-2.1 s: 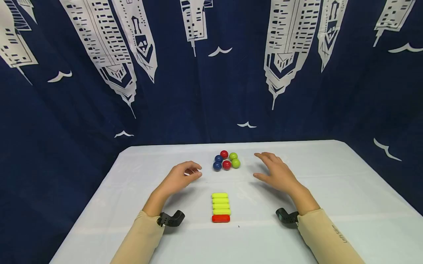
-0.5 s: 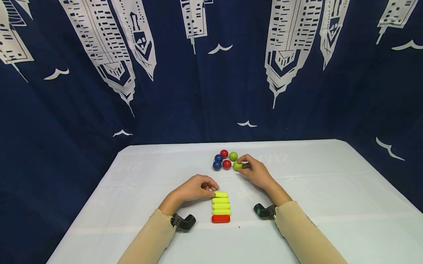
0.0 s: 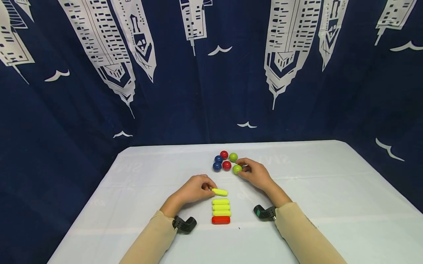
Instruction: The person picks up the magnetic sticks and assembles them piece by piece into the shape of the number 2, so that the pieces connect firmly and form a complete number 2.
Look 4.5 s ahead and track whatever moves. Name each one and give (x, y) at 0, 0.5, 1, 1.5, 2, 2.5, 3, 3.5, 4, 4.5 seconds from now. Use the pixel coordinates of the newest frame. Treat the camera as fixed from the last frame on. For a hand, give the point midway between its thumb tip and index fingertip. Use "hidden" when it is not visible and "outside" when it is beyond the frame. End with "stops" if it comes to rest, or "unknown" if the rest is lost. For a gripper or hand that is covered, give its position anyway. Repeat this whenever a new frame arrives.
green ball: (237, 169) (238, 172) (238, 178) stops
yellow magnetic stick: (220, 192) (220, 189) (222, 181) (226, 179) stops
blue ball: (217, 167) (217, 167) (217, 167) (217, 167) (217, 167) (217, 167) (217, 167) (214, 169) (212, 172) (213, 179)
left hand: (220, 192) (220, 189) (223, 182) (226, 179) (226, 180) (220, 168) (220, 167) (221, 170) (219, 172) (218, 179)
right hand: (241, 168) (242, 172) (242, 178) stops

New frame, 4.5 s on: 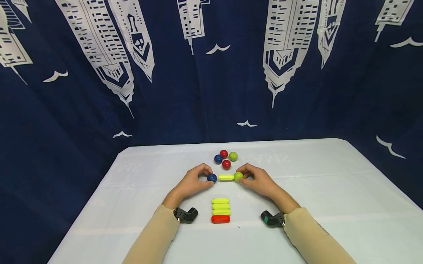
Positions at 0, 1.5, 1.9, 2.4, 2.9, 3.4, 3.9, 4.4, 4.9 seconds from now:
yellow magnetic stick: (221, 200) (221, 200) (221, 200) (221, 200) (220, 200) (221, 195) (234, 181) (242, 176) (244, 175)
right hand: (242, 176) (244, 169) (227, 189) (224, 197) (225, 200) (224, 196) (237, 182) (246, 176) (248, 176)

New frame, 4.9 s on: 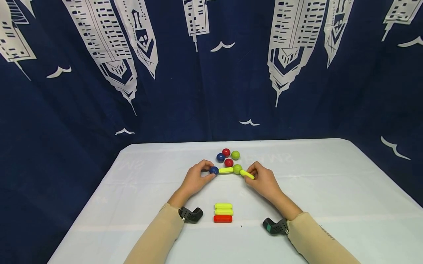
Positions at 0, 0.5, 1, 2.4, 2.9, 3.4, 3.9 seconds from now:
yellow magnetic stick: (247, 175) (248, 174) (246, 175) (240, 179) stops
right hand: (251, 175) (252, 175) (248, 175) (242, 181) (241, 183) unknown

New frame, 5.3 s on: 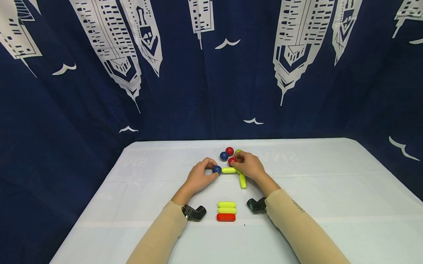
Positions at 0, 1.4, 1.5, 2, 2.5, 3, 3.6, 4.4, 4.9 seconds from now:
red ball: (232, 161) (246, 192) stops
left hand: (222, 169) (221, 170) (222, 170) (222, 170) (225, 166) (243, 166) stops
right hand: (237, 160) (250, 193) stops

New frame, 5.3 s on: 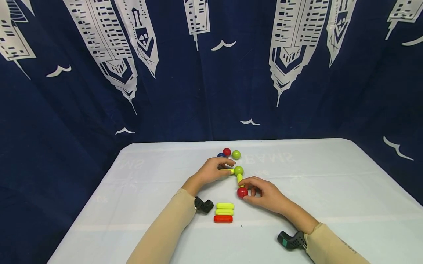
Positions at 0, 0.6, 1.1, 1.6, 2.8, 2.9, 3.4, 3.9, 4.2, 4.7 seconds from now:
red ball: (243, 192) (242, 191) (243, 189) (242, 183) stops
yellow magnetic stick: (225, 206) (225, 206) (225, 206) (226, 206) (222, 193) (221, 189) (225, 182) (228, 184) stops
left hand: (237, 168) (229, 183) (227, 203) (226, 204) (222, 192) (222, 189) (225, 183) stops
right hand: (246, 192) (247, 192) (246, 189) (245, 184) stops

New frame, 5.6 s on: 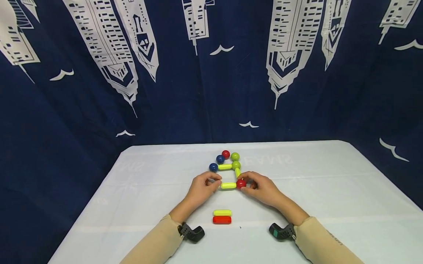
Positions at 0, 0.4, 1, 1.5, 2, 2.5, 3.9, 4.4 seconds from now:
blue ball: (220, 159) (220, 159) (220, 159) (220, 159) (220, 159) (211, 151) (214, 185) (215, 185)
left hand: (225, 180) (217, 167) (221, 155) (225, 157) (223, 159) (217, 152) (218, 185) (219, 185)

